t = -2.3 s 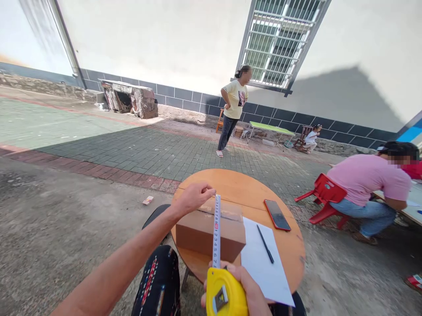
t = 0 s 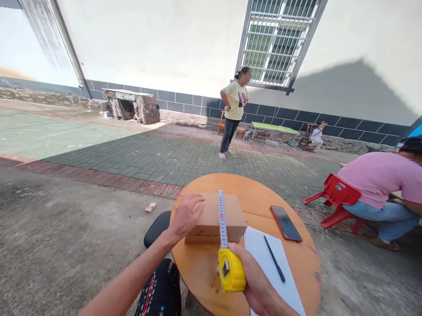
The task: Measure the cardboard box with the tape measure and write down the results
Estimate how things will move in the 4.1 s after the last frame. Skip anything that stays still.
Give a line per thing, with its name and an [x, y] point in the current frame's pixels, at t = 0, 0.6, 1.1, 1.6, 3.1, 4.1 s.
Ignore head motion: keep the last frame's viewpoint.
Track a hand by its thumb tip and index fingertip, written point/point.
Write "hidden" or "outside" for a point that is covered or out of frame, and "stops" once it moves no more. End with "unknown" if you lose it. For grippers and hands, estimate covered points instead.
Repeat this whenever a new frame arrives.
yellow tape measure: [231, 270] [222, 256] [222, 255] [222, 258] [228, 262] [213, 204]
left hand: [202, 204]/[206, 201] [195, 224]/[201, 221] [195, 224]/[202, 222] [196, 224]/[202, 222] [192, 300]/[199, 281] [208, 312]/[214, 303]
right hand: [229, 243]/[224, 253] [219, 233]/[215, 242] [219, 233]/[217, 240] [220, 234]/[216, 243] [221, 275]/[217, 242] [283, 263]/[283, 267]

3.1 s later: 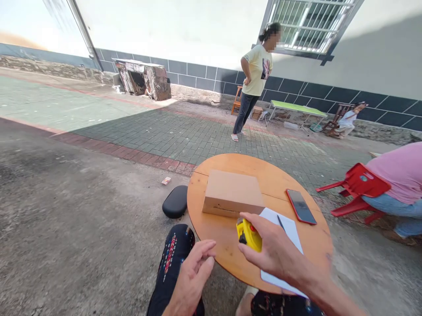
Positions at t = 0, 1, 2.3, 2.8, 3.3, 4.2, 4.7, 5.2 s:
yellow tape measure: [249, 234] [231, 180] stops
black pen: [281, 223] [281, 223] outside [335, 266] [287, 222] [282, 218] stops
white paper pad: [282, 246] [282, 246] [287, 252] [284, 260] [281, 261] [279, 256] stops
left hand: [213, 259]/[217, 245] [224, 269]/[230, 264] [270, 255]/[275, 244] [274, 270]/[276, 255] [265, 241]/[270, 238] [265, 242]/[268, 233] stops
right hand: [241, 244]/[236, 216] [297, 241]/[295, 244] outside [313, 253]/[307, 254] [272, 216]/[270, 220] [268, 215]/[266, 219] stops

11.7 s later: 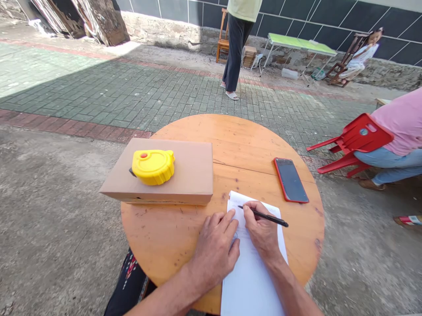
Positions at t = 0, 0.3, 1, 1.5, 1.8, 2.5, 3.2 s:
black pen: [264, 216] [264, 216] [283, 228] [253, 247] stops
left hand: [235, 240]/[240, 227] [235, 239]/[240, 227] [234, 241]/[239, 230] [234, 242]/[240, 231] [235, 243]/[241, 233] [227, 257]/[235, 238] [107, 180]/[114, 164]
right hand: [246, 207]/[244, 211] [246, 206]/[244, 212] [267, 212]/[266, 201] [284, 247]/[265, 225] [296, 270]/[289, 255] [293, 252]/[287, 234] [142, 189]/[149, 147]

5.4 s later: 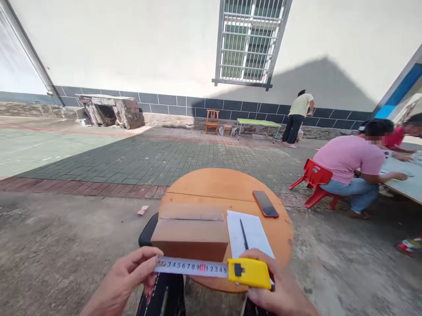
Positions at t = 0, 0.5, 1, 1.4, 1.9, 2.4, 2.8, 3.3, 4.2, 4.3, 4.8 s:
yellow tape measure: [250, 273] [226, 209] [228, 206] [235, 206] [239, 205] [239, 204] [242, 206] [244, 205] [208, 264] [203, 267] [194, 277]
left hand: [161, 257]/[164, 261] [159, 205]/[159, 210] [161, 207]/[161, 211] [162, 207]/[163, 210] [165, 206]/[164, 211] [166, 205]/[171, 199] [169, 204]/[171, 201] [168, 204]/[170, 199] [181, 186]/[184, 183] [188, 189]/[192, 187] [196, 202]/[202, 202]
right hand: [249, 296]/[237, 267] [225, 216]/[221, 208] [225, 211]/[223, 206] [232, 211]/[232, 210] [238, 210]/[235, 209] [238, 209]/[233, 207] [241, 211]/[235, 210] [243, 210]/[237, 206] [198, 286]/[206, 233] [190, 293]/[197, 238] [180, 265]/[178, 247]

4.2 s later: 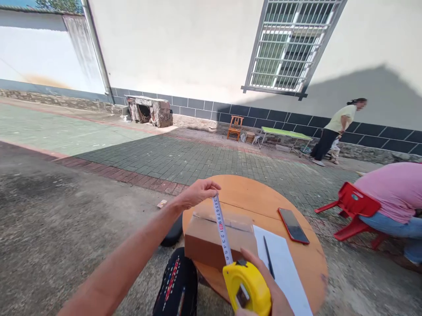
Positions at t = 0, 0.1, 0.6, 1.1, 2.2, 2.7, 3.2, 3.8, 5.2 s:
yellow tape measure: [247, 288] [238, 289] [224, 296] [220, 312] [240, 302] [253, 289] [263, 278] [225, 216] [219, 242]
cardboard box: [219, 239] [219, 239] [219, 239] [219, 239] [219, 239] [220, 230] [220, 212] [219, 211] [224, 215]
left hand: [217, 192]/[219, 189] [223, 196]/[226, 194] [227, 211]/[232, 212] [226, 212]/[231, 214] [230, 199]/[230, 206] [232, 226]/[235, 225] [225, 192]/[229, 190] [210, 200]/[216, 196] [212, 206]/[223, 203]
right hand: [239, 313]/[239, 249] outside/[229, 251] [213, 279]/[206, 255] outside/[220, 280] [239, 314]/[231, 266] unknown

